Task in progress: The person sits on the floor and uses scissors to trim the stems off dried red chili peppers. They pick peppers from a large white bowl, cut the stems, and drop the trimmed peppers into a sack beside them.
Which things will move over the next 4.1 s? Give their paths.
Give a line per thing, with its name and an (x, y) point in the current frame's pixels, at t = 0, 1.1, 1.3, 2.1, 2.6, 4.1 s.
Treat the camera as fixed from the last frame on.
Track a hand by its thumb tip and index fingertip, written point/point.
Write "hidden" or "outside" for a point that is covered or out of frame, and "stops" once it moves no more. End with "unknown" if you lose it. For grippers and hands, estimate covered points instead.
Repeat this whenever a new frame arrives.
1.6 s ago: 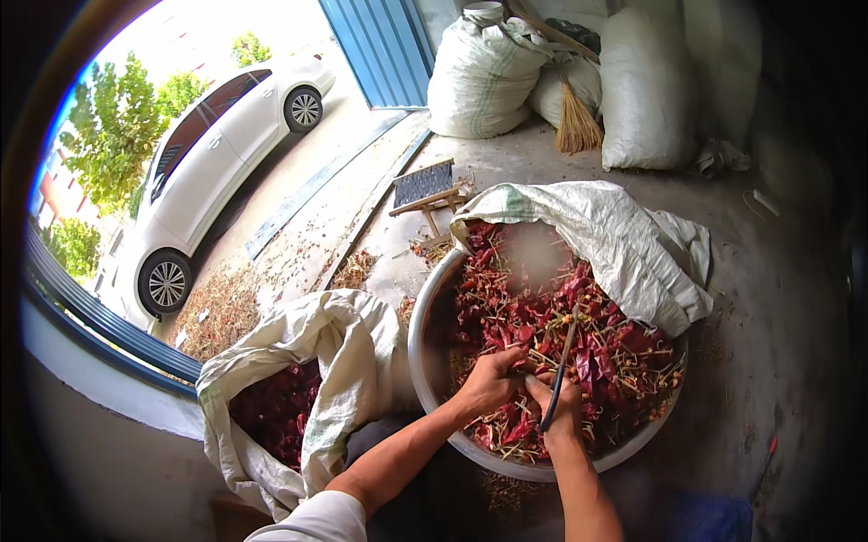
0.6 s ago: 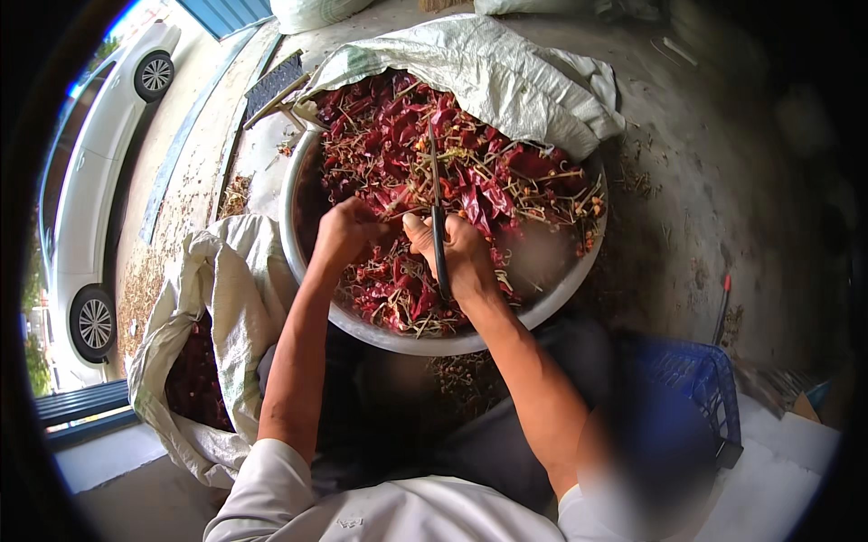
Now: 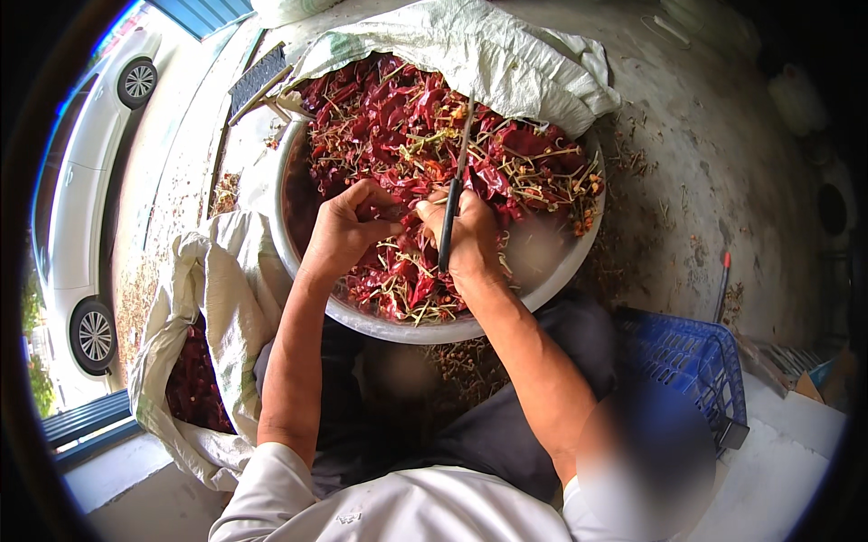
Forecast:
black-handled scissors: (456, 183) (449, 186) (435, 192) (391, 221) (386, 226) (362, 197)
dried red chili pepper: (396, 210) (389, 212) (378, 209) (318, 195) (324, 202) hidden
left hand: (399, 224)/(391, 205) (395, 216)/(392, 210) (392, 213)/(397, 202) (326, 183)/(328, 179) (340, 192)/(345, 188) (194, 318)/(169, 309)
right hand: (420, 204)/(430, 208) (410, 210)/(413, 211) (404, 216)/(412, 214) (373, 260)/(424, 246) (374, 261)/(421, 238) (348, 241)/(411, 221)

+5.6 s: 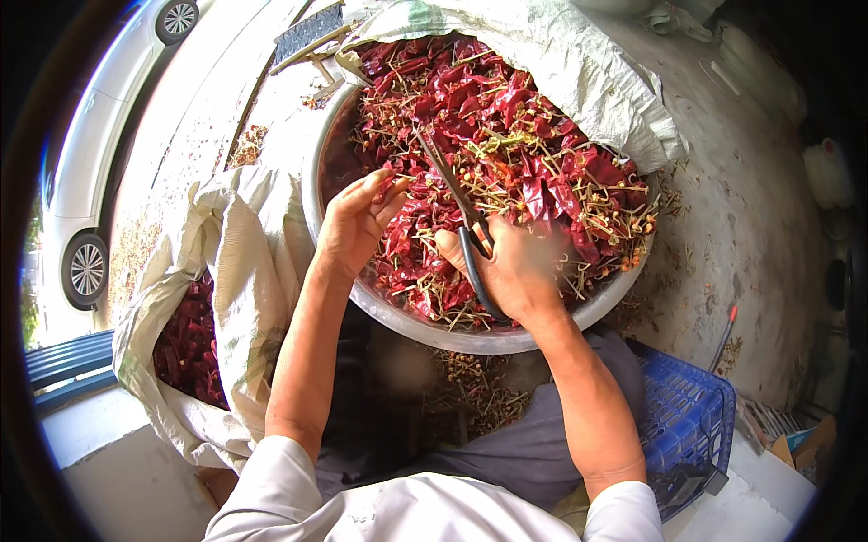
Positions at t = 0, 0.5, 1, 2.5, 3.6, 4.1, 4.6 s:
black-handled scissors: (469, 217) (466, 217) (482, 214) (504, 201) (491, 197) (453, 228) (447, 226)
bunch of long dried red chilies: hidden hidden hidden (363, 210) (384, 198) (371, 199) (380, 212)
left hand: (370, 179)/(388, 172) (374, 181)/(376, 180) (392, 185)/(369, 178) (376, 173)/(374, 175) (389, 189)/(389, 181) (366, 182)/(378, 178) (387, 194)/(399, 180)
right hand: (437, 243)/(484, 253) (438, 234)/(478, 259) (454, 229)/(489, 258) (476, 214)/(505, 249) (461, 211)/(490, 242) (431, 264)/(471, 260) (426, 263)/(470, 265)

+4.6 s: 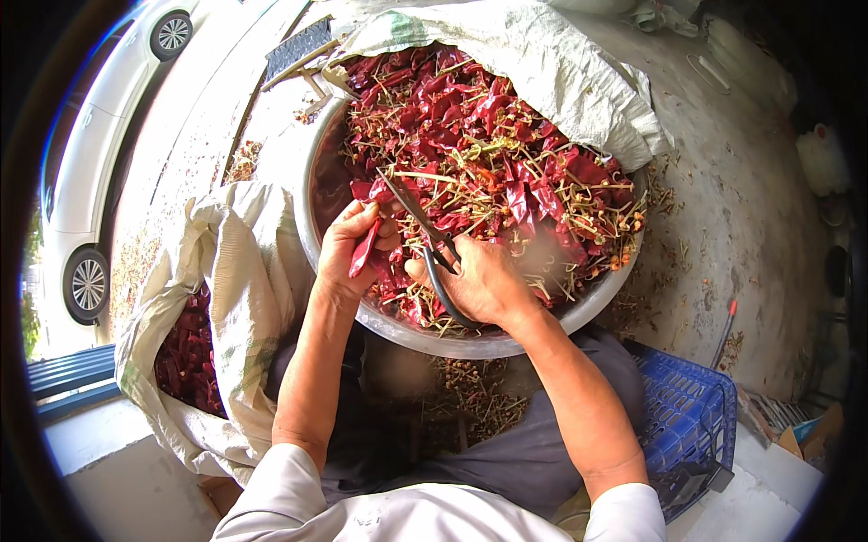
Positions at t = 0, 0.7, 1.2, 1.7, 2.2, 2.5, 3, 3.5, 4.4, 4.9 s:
black-handled scissors: (433, 234) (426, 254) (459, 212) (656, 190) (641, 198) (629, 206) (565, 195) (465, 223) (444, 238) (432, 254)
bunch of long dried red chilies: (368, 224) (365, 227) (343, 223) (218, 297) hidden hidden hidden hidden hidden hidden
small bunch of dried red chilies: hidden hidden hidden hidden hidden hidden (372, 207) (398, 220) (374, 211) (368, 205)
left hand: (373, 205)/(385, 191) (370, 193)/(376, 187) (343, 201)/(351, 192) (207, 281)/(209, 265) (333, 220)/(330, 206) (364, 197)/(352, 181) (377, 216)/(370, 187) (417, 234)/(406, 193) (395, 215)/(372, 194) (380, 219)/(365, 182)
right hand: (412, 271)/(458, 272) (408, 279)/(449, 281) (469, 253)/(448, 270) (696, 191)/(626, 161) (675, 191)/(607, 178) (666, 207)/(592, 194) (555, 188)/(512, 218) (437, 242)/(462, 256) (422, 267)/(458, 265) (425, 276)/(461, 280)

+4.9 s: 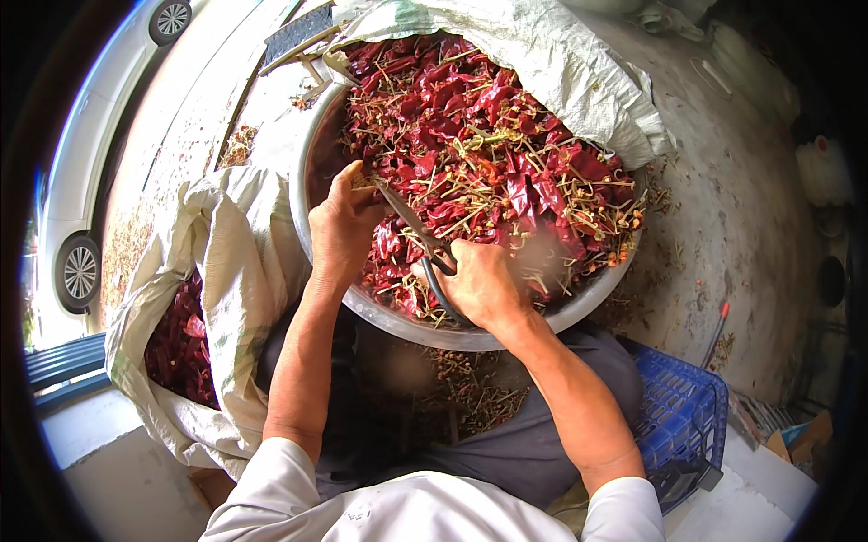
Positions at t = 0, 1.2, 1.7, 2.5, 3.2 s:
black-handled scissors: (430, 244) (631, 193) (465, 209) (417, 240) (425, 246)
small bunch of dried red chilies: (366, 192) (344, 194) (367, 186) (355, 192) (358, 200)
left hand: (378, 207)/(363, 168) (361, 197)/(354, 184) (368, 190)/(377, 174) (370, 201)/(372, 175) (366, 211)/(377, 184)
right hand: (423, 266)/(458, 271) (667, 188)/(606, 175) (438, 226)/(469, 252) (425, 278)/(456, 265) (431, 279)/(461, 266)

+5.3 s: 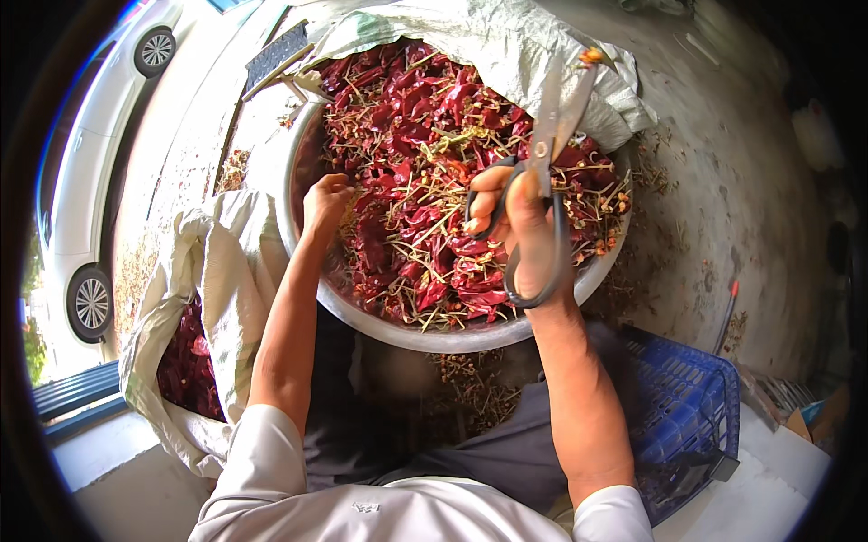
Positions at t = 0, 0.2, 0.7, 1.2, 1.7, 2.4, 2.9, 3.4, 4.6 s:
black-handled scissors: (540, 160) (518, 172) (437, 205) (388, 221) (396, 221) (463, 189) (410, 225) (404, 237) (494, 172)
small bunch of dried red chilies: hidden hidden (316, 186) (336, 182) (342, 184) (341, 190) (338, 199) (335, 209) hidden
left hand: (355, 188)/(350, 181) (371, 198)/(363, 187) (295, 183)/(303, 179) (322, 171)/(335, 168) (356, 191)/(351, 178) (355, 196)/(363, 178) (364, 208)/(370, 200) (363, 220)/(370, 208) (376, 248)/(373, 236)
right hand: (532, 173)/(485, 193) (488, 185)/(493, 227) (407, 223)/(439, 254) (359, 248)/(412, 248) (382, 247)/(433, 246) (430, 206)/(459, 226) (389, 271)/(451, 235) (388, 275)/(448, 248) (478, 169)/(458, 220)

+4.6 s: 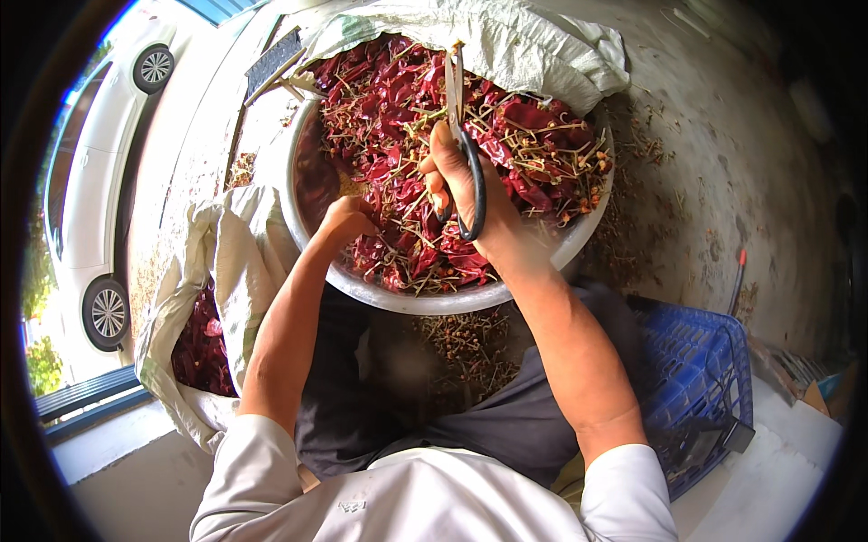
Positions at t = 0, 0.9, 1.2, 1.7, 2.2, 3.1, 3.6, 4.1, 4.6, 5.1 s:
black-handled scissors: (457, 133) (428, 157) (425, 159) (395, 193) (387, 204) (394, 197) (389, 207) (389, 209) (441, 165) (422, 182)
small bunch of dried red chilies: hidden (353, 178) (391, 201) (335, 173) (333, 177) (330, 178) (329, 183) (337, 189) (331, 200) (325, 211)
left hand: (374, 227)/(371, 216) (365, 186)/(362, 160) (394, 218)/(396, 199) (351, 167)/(353, 167) (344, 173)/(342, 182) (339, 171)/(343, 178) (344, 173)/(348, 176) (338, 176)/(343, 182) (361, 190)/(356, 181) (331, 206)/(330, 209)
right hand: (439, 129)/(432, 181) (421, 182)/(431, 189) (404, 198)/(414, 198) (372, 232)/(422, 215) (365, 224)/(415, 248) (376, 242)/(434, 206) (372, 240)/(428, 223) (368, 235)/(425, 232) (423, 198)/(482, 196) (400, 203)/(433, 223)

